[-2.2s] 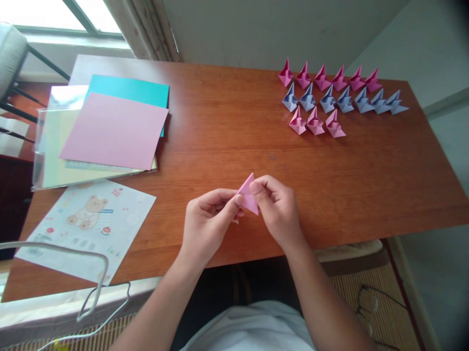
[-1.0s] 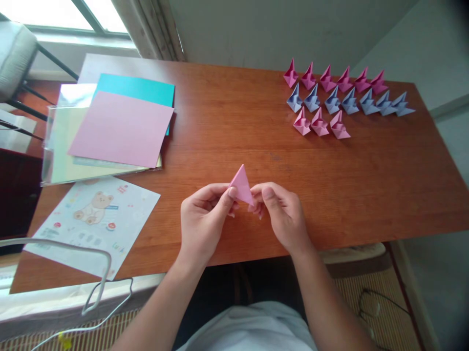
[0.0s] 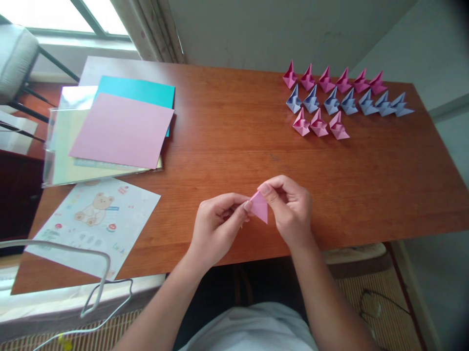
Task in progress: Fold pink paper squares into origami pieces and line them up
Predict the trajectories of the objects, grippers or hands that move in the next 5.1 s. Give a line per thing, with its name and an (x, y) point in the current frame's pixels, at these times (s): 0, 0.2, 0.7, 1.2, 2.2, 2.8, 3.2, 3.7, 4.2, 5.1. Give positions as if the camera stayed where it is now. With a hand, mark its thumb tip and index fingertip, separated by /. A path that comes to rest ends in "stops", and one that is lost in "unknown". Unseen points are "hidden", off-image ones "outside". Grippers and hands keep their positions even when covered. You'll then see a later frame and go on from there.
folded pink origami paper: (259, 206) (255, 202) (253, 194) (250, 198) (250, 198) (250, 199) (250, 199) (254, 197) (259, 194) (251, 202)
left hand: (255, 204)/(256, 212) (251, 199)/(252, 208) (249, 196)/(249, 188) (246, 195)/(251, 189) (245, 196)/(249, 189) (246, 195)/(249, 188) (243, 197)/(250, 189) (245, 198)/(251, 190) (258, 207)/(259, 186) (248, 210)/(256, 192)
right hand: (261, 185)/(261, 199) (264, 186)/(257, 196) (260, 199)/(251, 192) (253, 203)/(245, 196) (253, 205)/(245, 197) (252, 206)/(244, 199) (253, 206)/(245, 202) (259, 202)/(251, 207) (260, 199)/(253, 197) (257, 207)/(251, 198)

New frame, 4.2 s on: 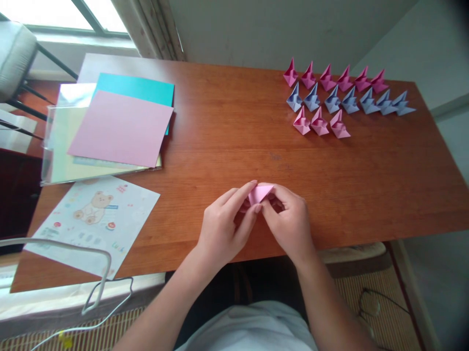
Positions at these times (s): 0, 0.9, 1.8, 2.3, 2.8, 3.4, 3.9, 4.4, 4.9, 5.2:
folded pink origami paper: (259, 193) (251, 200) (254, 199) (252, 196) (256, 201) (253, 201) (256, 203) (261, 203) (253, 193) (249, 201)
left hand: (258, 206)/(259, 185) (248, 209)/(256, 191) (263, 212)/(258, 182) (263, 208)/(263, 204) (265, 213)/(263, 213) (253, 203)/(246, 194) (257, 203)/(253, 200) (261, 206)/(265, 211) (258, 203)/(255, 200) (267, 226)/(260, 209)
right hand: (261, 198)/(253, 196) (257, 206)/(251, 197) (269, 207)/(257, 197) (262, 199)/(262, 198) (265, 196)/(264, 203) (263, 210)/(263, 212) (262, 204)/(256, 200) (258, 200)/(254, 193) (265, 197)/(262, 190) (260, 195)/(253, 196)

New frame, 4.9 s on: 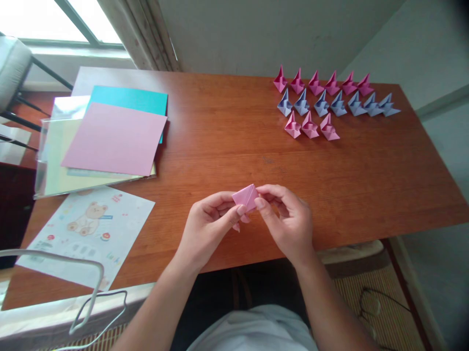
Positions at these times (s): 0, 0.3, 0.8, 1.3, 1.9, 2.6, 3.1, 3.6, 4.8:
folded pink origami paper: (246, 198) (243, 206) (242, 204) (245, 202) (247, 205) (250, 208) (249, 213) (246, 206) (243, 206)
left hand: (252, 208)/(249, 205) (260, 230)/(254, 214) (259, 227)/(246, 220) (258, 221)/(247, 218) (256, 217)/(254, 214) (254, 213)/(253, 218) (257, 213)/(254, 221) (249, 202)/(249, 211) (234, 221)/(243, 211)
right hand: (258, 201)/(255, 195) (253, 200)/(247, 201) (251, 203)/(247, 200) (250, 206)/(251, 207) (248, 206)/(244, 207) (253, 204)/(251, 209) (249, 203)/(253, 209) (247, 202)/(246, 201) (250, 210)/(244, 207)

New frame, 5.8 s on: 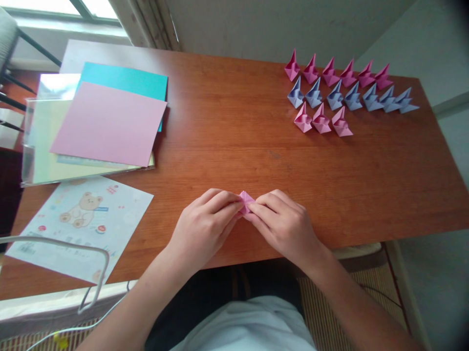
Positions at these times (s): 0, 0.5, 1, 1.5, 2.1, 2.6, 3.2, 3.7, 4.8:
left hand: (241, 213)/(246, 208) (239, 212)/(246, 208) (238, 206)/(244, 208) (241, 201)/(242, 203) (240, 211)/(247, 209) (241, 211)/(244, 211) (240, 205)/(243, 206) (240, 203)/(240, 207) (241, 199)/(242, 198)
right hand: (248, 215)/(249, 214) (252, 211)/(246, 210) (250, 204)/(247, 208) (248, 199)/(252, 206) (254, 213)/(246, 214) (252, 209)/(246, 212) (248, 204)/(250, 210) (252, 203)/(252, 213) (252, 199)/(250, 204)

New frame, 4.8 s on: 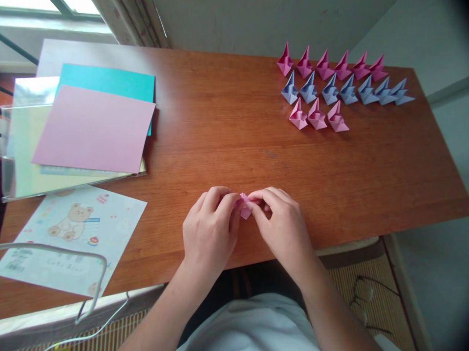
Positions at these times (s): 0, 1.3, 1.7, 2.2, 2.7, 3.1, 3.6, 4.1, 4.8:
folded pink origami paper: (245, 206) (246, 205) (242, 203) (243, 209) (243, 208) (243, 209) (238, 201) (238, 200) (230, 196)
left hand: (238, 202)/(239, 200) (244, 213)/(245, 209) (245, 209)/(241, 197) (247, 214)/(246, 207) (248, 214)/(246, 207) (246, 212)/(244, 208) (243, 209)/(237, 202) (245, 202)/(243, 201) (246, 203)/(241, 203)
right hand: (249, 201)/(247, 206) (253, 210)/(251, 214) (245, 207)/(248, 196) (246, 204)/(245, 204) (245, 203)/(243, 203) (246, 204)/(244, 206) (244, 199)/(245, 198) (242, 200)/(243, 199) (240, 197)/(239, 198)

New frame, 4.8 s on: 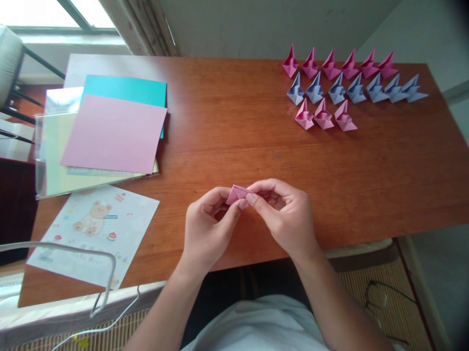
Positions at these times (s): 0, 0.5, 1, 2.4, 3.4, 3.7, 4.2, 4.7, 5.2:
folded pink origami paper: (238, 195) (245, 185) (248, 188) (246, 192) (248, 194) (248, 200) (245, 201) (247, 211) (249, 197)
left hand: (253, 202)/(248, 202) (256, 203)/(248, 207) (252, 204)/(242, 197) (238, 203)/(239, 205) (250, 205)/(244, 207) (258, 208)/(252, 209) (260, 210)/(252, 206) (254, 203)/(247, 207) (260, 211)/(251, 212)
right hand: (247, 195)/(246, 197) (254, 187)/(256, 186) (250, 194)/(256, 195) (246, 201)/(253, 206) (250, 203)/(257, 206) (255, 206)/(257, 207) (254, 207)/(251, 207) (252, 209)/(248, 214) (257, 204)/(251, 196)

